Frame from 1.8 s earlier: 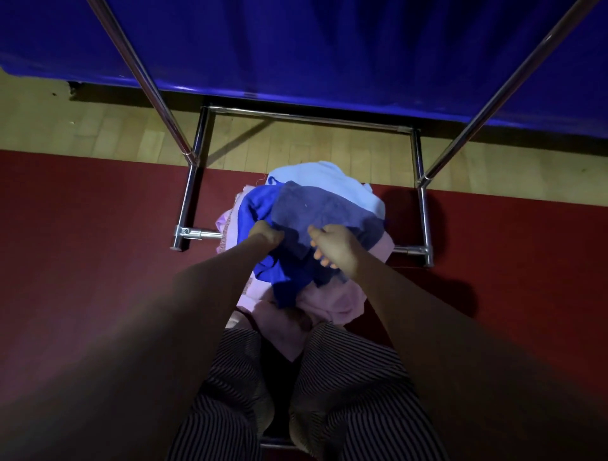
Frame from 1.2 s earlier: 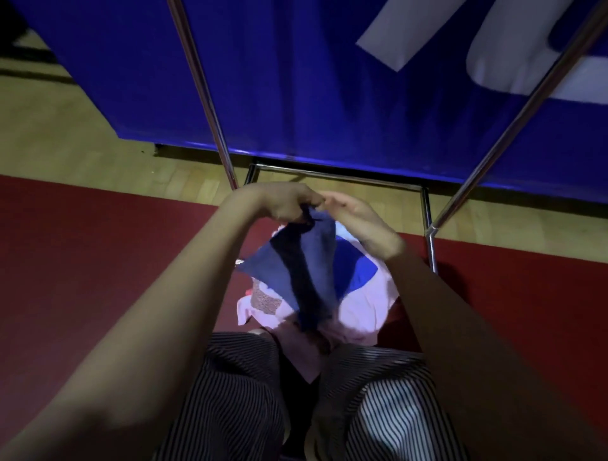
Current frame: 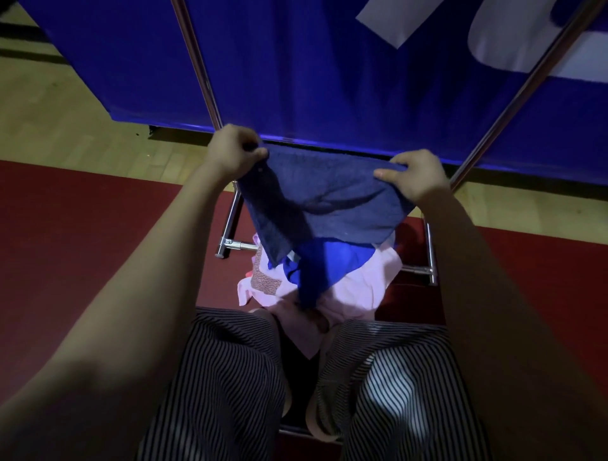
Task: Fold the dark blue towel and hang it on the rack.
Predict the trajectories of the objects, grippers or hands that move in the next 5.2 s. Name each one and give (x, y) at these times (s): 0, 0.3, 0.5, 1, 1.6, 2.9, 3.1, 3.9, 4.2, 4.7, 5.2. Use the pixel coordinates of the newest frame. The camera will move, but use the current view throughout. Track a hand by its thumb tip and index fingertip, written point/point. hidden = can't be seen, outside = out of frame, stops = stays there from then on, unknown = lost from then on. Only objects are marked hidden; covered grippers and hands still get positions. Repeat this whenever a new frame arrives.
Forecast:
dark blue towel: (321, 195) (324, 198) (318, 203) (326, 210) (316, 217) (339, 201) (329, 203) (328, 199) (324, 198) (332, 186) (326, 206)
left hand: (265, 144)/(257, 147) (260, 136)/(252, 143) (272, 137)/(265, 150) (331, 176)/(336, 171) (320, 182)/(324, 180) (300, 160)/(307, 157) (299, 155)/(301, 155) (304, 144)/(290, 146) (291, 137)/(288, 141) (307, 144)/(319, 146) (346, 148)/(349, 137)
right hand: (376, 167)/(388, 174) (383, 163)/(390, 165) (371, 166)/(383, 178) (343, 172)/(334, 171) (335, 162)/(337, 175) (359, 141)/(359, 154) (356, 166)/(362, 164) (358, 153)/(358, 153) (364, 151)/(355, 151) (369, 139)/(363, 135) (339, 137)/(340, 118)

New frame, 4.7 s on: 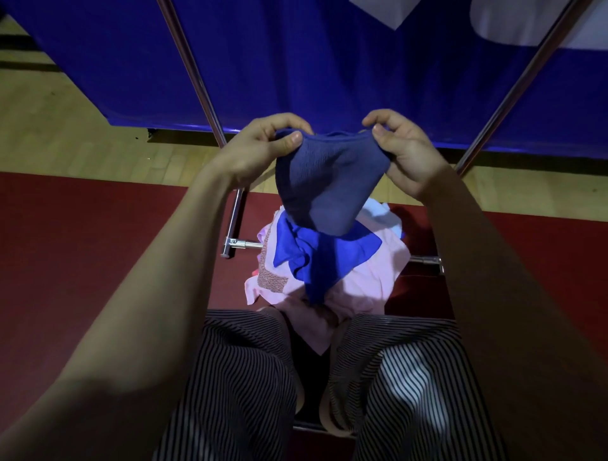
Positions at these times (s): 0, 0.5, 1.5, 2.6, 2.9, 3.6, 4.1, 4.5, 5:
dark blue towel: (331, 181) (326, 203) (308, 192) (313, 191) (334, 196) (327, 197) (333, 184) (340, 180) (363, 171)
left hand: (303, 138)/(316, 139) (344, 140)/(346, 128) (301, 140)/(304, 136) (333, 140)/(332, 137) (346, 145)/(349, 137) (333, 166)/(338, 146) (331, 153)/(321, 147) (346, 169)/(348, 138) (358, 203)/(361, 192)
right hand: (368, 129)/(362, 125) (337, 129)/(337, 109) (325, 162)/(328, 168) (355, 132)/(348, 141) (388, 99)/(336, 139) (331, 171)/(329, 154) (340, 152)/(336, 140) (348, 126)/(355, 124) (391, 98)/(386, 100)

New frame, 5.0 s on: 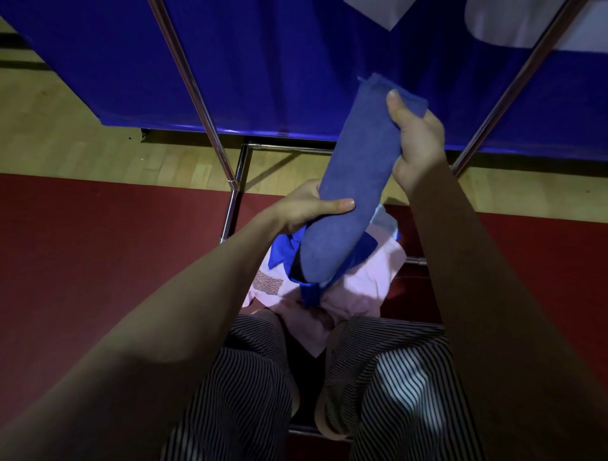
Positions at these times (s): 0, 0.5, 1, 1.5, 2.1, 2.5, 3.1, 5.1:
dark blue towel: (357, 173) (332, 198) (340, 192) (311, 217) (329, 230) (332, 208) outside hidden
left hand: (352, 206)/(355, 195) (337, 165)/(341, 163) (340, 175)/(352, 182) (332, 209)/(312, 198) (337, 208)/(338, 206) (329, 183)/(335, 191) outside unknown
right hand: (385, 100)/(380, 102) (338, 157)/(330, 167) (364, 147)/(351, 147) (338, 143)/(339, 148) (308, 182)/(332, 216) (325, 188)/(323, 200) outside outside

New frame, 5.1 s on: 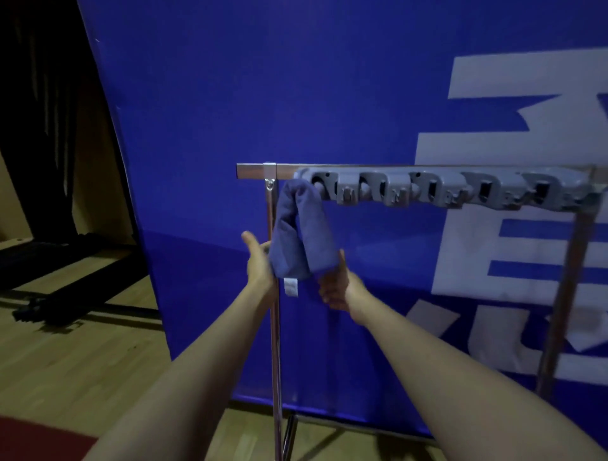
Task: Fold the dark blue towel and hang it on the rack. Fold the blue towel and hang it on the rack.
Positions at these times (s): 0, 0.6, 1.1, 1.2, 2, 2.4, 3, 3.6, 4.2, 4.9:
left hand: (248, 230)/(285, 240) outside unknown
right hand: (336, 248)/(318, 281) outside outside outside outside outside outside outside outside outside

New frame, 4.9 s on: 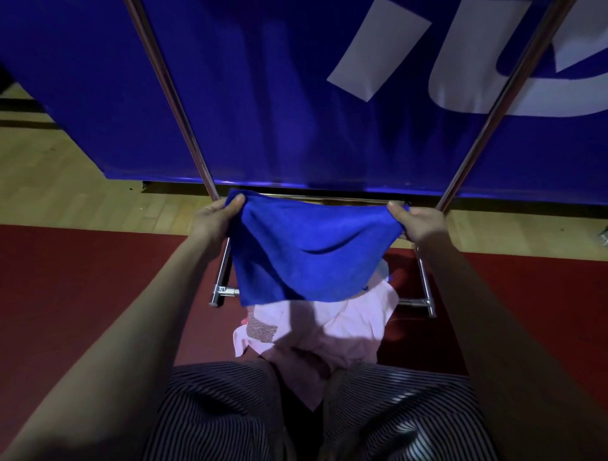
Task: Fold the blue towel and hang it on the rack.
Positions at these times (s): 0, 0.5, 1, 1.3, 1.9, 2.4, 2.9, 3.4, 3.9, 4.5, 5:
bright blue towel: (309, 247) (315, 252) (309, 269) (315, 256) (320, 253) (319, 228) (324, 242) (316, 234) (306, 238) (305, 238) (321, 235)
left hand: (244, 197)/(246, 202) (317, 212)/(326, 226) (318, 224)/(322, 223) (311, 216)/(312, 219) (280, 214)/(287, 217) (279, 191)/(278, 201) (281, 201)/(283, 209) (313, 192)/(318, 192) (330, 202)/(317, 190) (306, 197)/(311, 198) (310, 188)/(317, 186)
right hand: (383, 198)/(395, 232) (323, 203)/(317, 220) (359, 182)/(314, 227) (336, 222)/(341, 219) (352, 218)/(348, 222) (362, 190)/(359, 183) (352, 192)/(371, 215) (331, 183)/(317, 197) (353, 181)/(301, 197) (321, 209)/(336, 176) (322, 196)/(321, 188)

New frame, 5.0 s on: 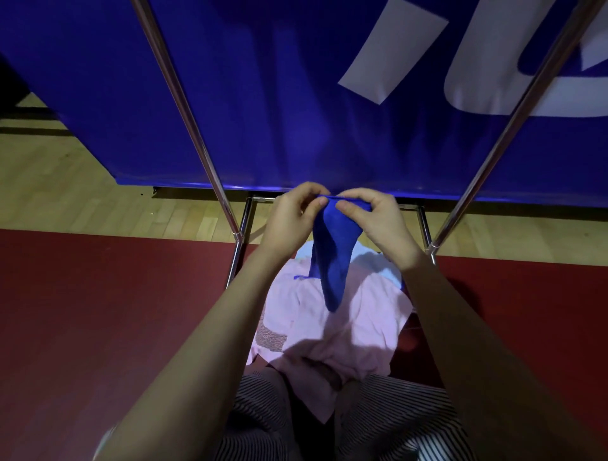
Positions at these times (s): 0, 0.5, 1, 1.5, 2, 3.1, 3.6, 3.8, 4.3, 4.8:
bright blue towel: (334, 245) (339, 241) (352, 231) (354, 247) (326, 271) (334, 268) (347, 264) (331, 259) (319, 216) outside
left hand: (322, 196)/(329, 194) (346, 221)/(333, 186) (349, 225)/(350, 225) (344, 248)/(323, 263) (347, 233)/(347, 244) (293, 256)/(284, 275) (348, 242)/(349, 248) (333, 231)/(330, 240) (305, 152)/(306, 176) unknown
right hand: (335, 204)/(334, 196) (341, 194)/(341, 191) (364, 165)/(364, 166) (410, 171)/(409, 173) (378, 187)/(387, 180) (329, 237)/(335, 247) (339, 232)/(332, 239) (340, 227)/(341, 237) (326, 148)/(338, 172) unknown

